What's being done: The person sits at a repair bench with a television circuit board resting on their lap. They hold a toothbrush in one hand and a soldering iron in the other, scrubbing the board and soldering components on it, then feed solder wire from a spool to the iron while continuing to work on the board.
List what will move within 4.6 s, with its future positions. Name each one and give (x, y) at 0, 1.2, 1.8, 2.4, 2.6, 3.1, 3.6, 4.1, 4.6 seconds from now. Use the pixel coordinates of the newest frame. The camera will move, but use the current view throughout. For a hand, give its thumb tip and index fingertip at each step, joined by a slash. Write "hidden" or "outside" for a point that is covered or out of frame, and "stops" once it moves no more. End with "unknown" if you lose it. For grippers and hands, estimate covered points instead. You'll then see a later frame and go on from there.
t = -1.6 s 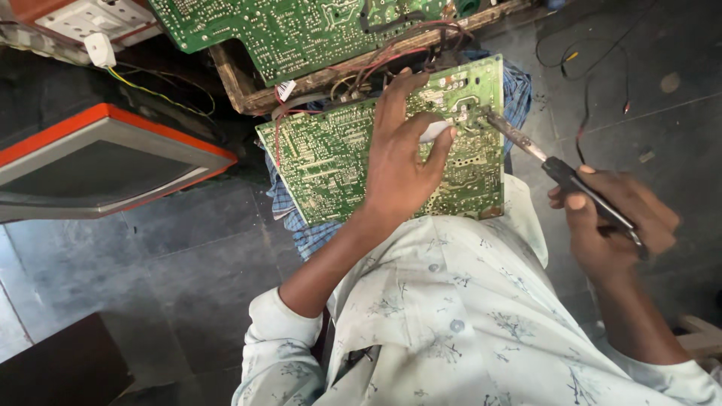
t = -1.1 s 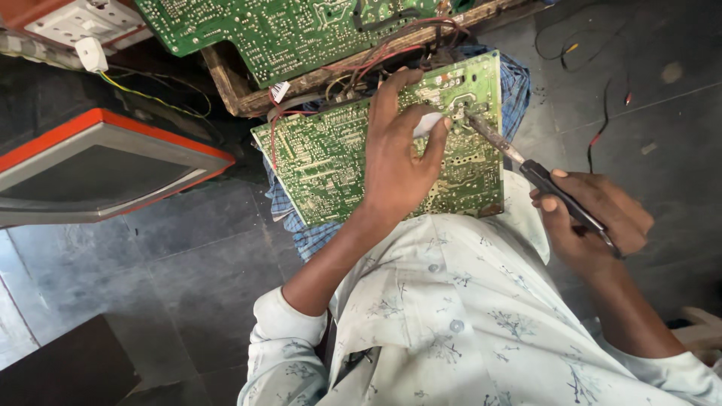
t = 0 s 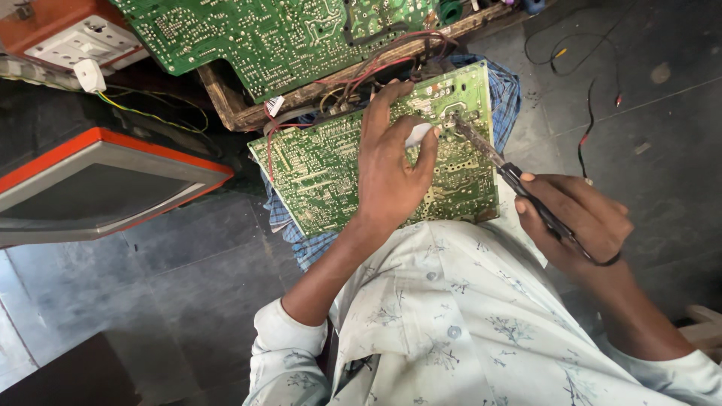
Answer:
black-handled soldering iron: (517, 180) (530, 164) (535, 158) (536, 155) (535, 156) (535, 159) (535, 158) (535, 156) hidden
left hand: (434, 133)/(423, 122) (433, 133)/(425, 122) (434, 134)/(425, 123) (435, 137)/(428, 130) (436, 138)/(428, 132) (436, 140)/(429, 134) (436, 141)/(428, 137) stops
right hand: (518, 196)/(528, 177) (524, 182)/(537, 150) (533, 174)/(546, 144) (543, 166)/(550, 144) stops

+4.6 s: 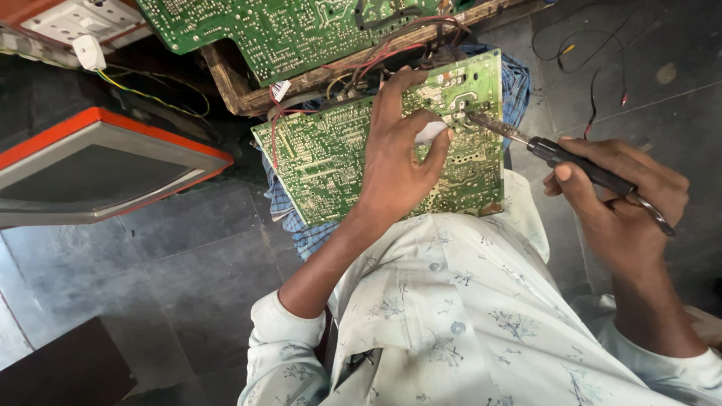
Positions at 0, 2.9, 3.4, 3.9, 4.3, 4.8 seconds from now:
black-handled soldering iron: hidden outside outside outside (601, 145) (544, 162)
small white solder wire spool: (431, 131) hidden hidden outside (413, 126) (421, 127)
light green television circuit board: (382, 144) (396, 153) (396, 153) (396, 153) (384, 148) (384, 148)
left hand: (445, 135)/(436, 131) outside unknown
right hand: (559, 164)/(564, 142) outside outside (693, 59)/(699, 46) (620, 155)/(622, 143) (553, 172)/(562, 154)

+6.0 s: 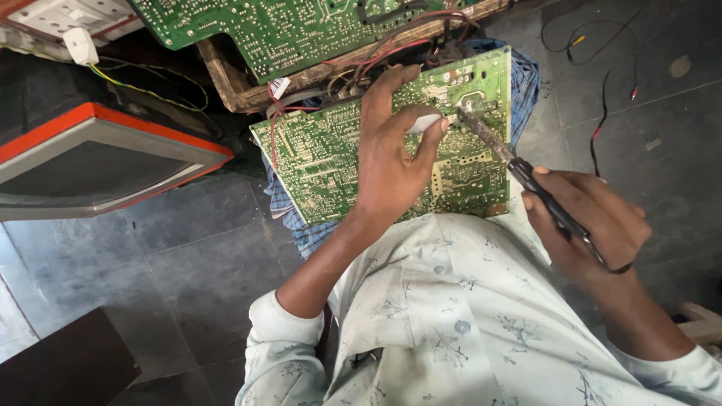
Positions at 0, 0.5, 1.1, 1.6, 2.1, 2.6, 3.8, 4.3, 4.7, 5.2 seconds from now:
black-handled soldering iron: (523, 174) (515, 179) (514, 177) (510, 177) (522, 177) (523, 174) (546, 172) (538, 179) (532, 185) (523, 193)
small white solder wire spool: (424, 123) (424, 122) (423, 122) (424, 122) (424, 124) (425, 126) (422, 125) (217, 208) (218, 217) (304, 192)
light green television circuit board: (385, 143) (385, 143) (385, 142) (385, 142) (386, 143) (386, 143) (403, 146) (333, 165) stops
left hand: (443, 125)/(437, 118) (443, 124)/(437, 115) (442, 124)/(436, 115) (440, 125)/(435, 114) (442, 127)/(436, 118) (443, 129)/(437, 120) (442, 134)/(430, 124) (227, 204)/(232, 203) (213, 198)/(206, 206) (319, 190)/(313, 188)
right hand: (528, 193)/(543, 170) (511, 197)/(528, 171) (509, 197)/(529, 169) (505, 198)/(523, 171) (520, 196)/(538, 172) (523, 193)/(542, 168) (561, 202)/(574, 179) (560, 170)/(568, 146) unknown

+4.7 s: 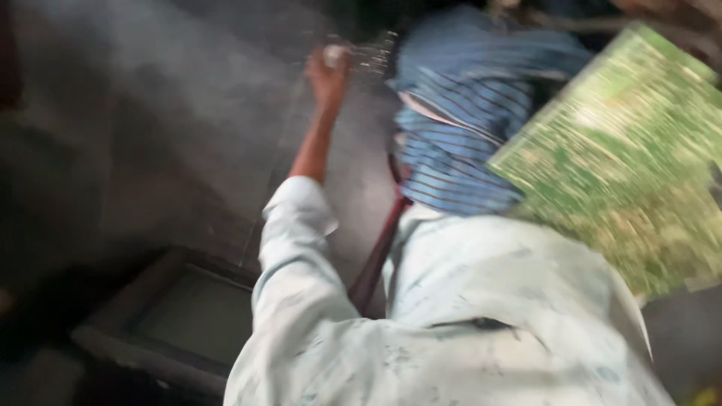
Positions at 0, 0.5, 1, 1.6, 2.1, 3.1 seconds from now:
black-handled soldering iron: outside outside outside (711, 299) (718, 298) outside
small white solder wire spool: (334, 54) (647, 192) (679, 196) (685, 191) (686, 189) (682, 184)
left hand: (352, 30)/(330, 28) (665, 205)/(662, 198) (700, 214)/(688, 206) (711, 209)/(697, 201) (710, 207)/(696, 199) (708, 202)/(691, 193)

